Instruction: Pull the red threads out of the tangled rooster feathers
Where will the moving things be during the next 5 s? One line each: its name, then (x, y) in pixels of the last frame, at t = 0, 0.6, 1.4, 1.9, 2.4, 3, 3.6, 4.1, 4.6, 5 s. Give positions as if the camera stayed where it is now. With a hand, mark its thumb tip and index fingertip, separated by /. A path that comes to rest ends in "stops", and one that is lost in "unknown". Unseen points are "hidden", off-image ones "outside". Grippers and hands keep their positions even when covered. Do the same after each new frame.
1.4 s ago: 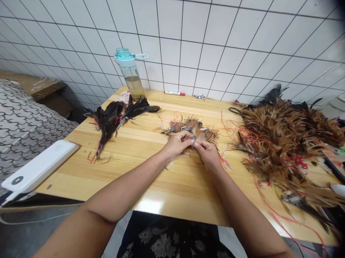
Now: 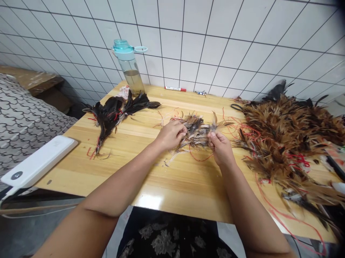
small bunch of brown rooster feathers: (214, 127) (212, 126) (199, 130) (199, 130) (197, 130) (205, 129) (210, 128) (207, 129) (203, 130) (199, 130)
left hand: (184, 133)/(185, 135) (188, 138)/(189, 140) (192, 137)/(193, 140) (187, 131)/(191, 129) (195, 135)/(192, 136) (186, 132)/(189, 131) (191, 137)/(189, 137) (193, 138)/(191, 137) (192, 131)/(188, 132) (197, 136)/(193, 137)
right hand: (210, 132)/(209, 137) (207, 133)/(204, 138) (197, 139)/(196, 143) (197, 138)/(196, 142) unknown

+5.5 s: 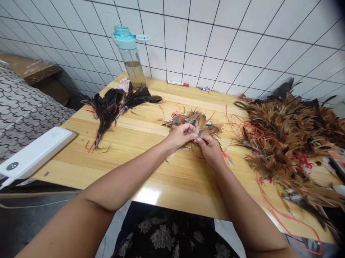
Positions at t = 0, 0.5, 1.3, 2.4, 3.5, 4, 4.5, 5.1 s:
small bunch of brown rooster feathers: (201, 127) (199, 128) (194, 125) (198, 126) (211, 126) (203, 127) (199, 126) (200, 127)
left hand: (201, 137)/(195, 135) (200, 139)/(195, 139) (197, 131)/(190, 134) (202, 139)/(199, 135) (186, 130)/(188, 132) (196, 125)/(189, 126) (198, 130)/(194, 129) (198, 135)/(194, 136)
right hand: (196, 138)/(195, 142) (193, 141)/(194, 146) (194, 139)/(192, 141) (195, 140)/(194, 142) (208, 130)/(206, 137) (198, 135)/(197, 139) (194, 138)/(194, 140) (194, 138)/(192, 141)

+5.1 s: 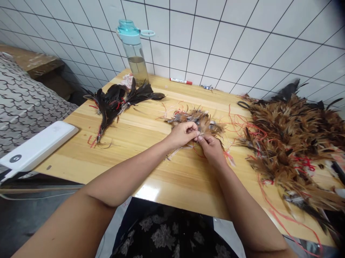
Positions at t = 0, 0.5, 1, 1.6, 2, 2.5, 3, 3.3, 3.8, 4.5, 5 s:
small bunch of brown rooster feathers: (203, 125) (213, 125) (214, 124) (209, 126) (204, 126) (210, 127) (209, 126) (208, 127) (207, 126) stops
single brown and gray feather: hidden hidden (178, 107) (188, 111) hidden hidden hidden hidden hidden hidden hidden
left hand: (201, 134)/(197, 135) (171, 118)/(172, 118) (174, 117)/(175, 116) (192, 122)/(187, 121) (199, 134)/(196, 132) (189, 127)/(188, 127) (171, 133)/(175, 138) (174, 131)/(180, 132) (178, 131)/(178, 134) (200, 134)/(197, 132) (198, 135)/(196, 134)
right hand: (197, 137)/(194, 140) (206, 132)/(203, 137) (207, 132)/(204, 137) (202, 134)/(199, 138) (198, 137)/(196, 140) (201, 135)/(198, 139) (202, 134)/(201, 139) (200, 135)/(198, 140) (199, 136)/(197, 140) stops

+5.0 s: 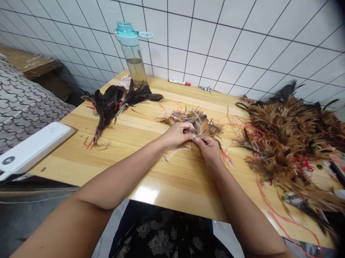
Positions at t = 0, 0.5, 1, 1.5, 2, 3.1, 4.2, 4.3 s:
small bunch of brown rooster feathers: (202, 128) (216, 123) (212, 124) (214, 125) (205, 126) (207, 130) (204, 126) (204, 127)
left hand: (196, 136)/(194, 135) (188, 134)/(189, 137) (199, 138)/(197, 138) (194, 126)/(190, 129) (198, 137)/(194, 136) (195, 137)/(198, 138) (203, 137)/(196, 138) (203, 137)/(196, 139)
right hand: (195, 138)/(194, 141) (208, 131)/(207, 134) (206, 132)/(204, 135) (207, 133)/(204, 135) (200, 137)/(199, 141) (200, 141)/(197, 141) (197, 140)/(198, 145) (197, 140)/(198, 144)

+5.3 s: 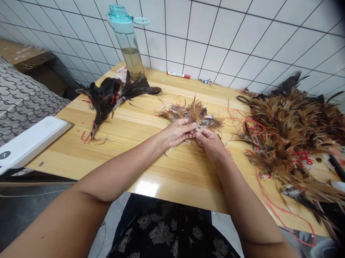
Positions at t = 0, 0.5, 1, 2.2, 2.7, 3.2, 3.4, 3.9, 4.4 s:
small bunch of brown rooster feathers: (196, 114) (197, 114) (201, 118) hidden (220, 111) (230, 109) (229, 109) (221, 110) (211, 113)
left hand: (200, 125)/(196, 128) (200, 125)/(194, 128) (200, 131)/(196, 130) (186, 121)/(187, 122) (190, 127)/(193, 127) (202, 131)/(198, 132) (199, 123)/(194, 123) (171, 120)/(171, 121) (174, 146)/(171, 145)

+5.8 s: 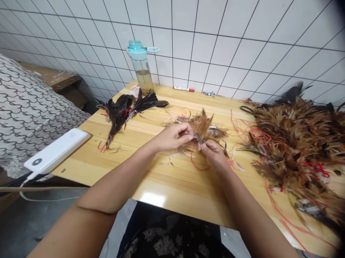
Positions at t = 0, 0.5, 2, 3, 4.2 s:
small bunch of brown rooster feathers: (203, 128) (208, 126) (194, 133) (192, 135) (199, 133)

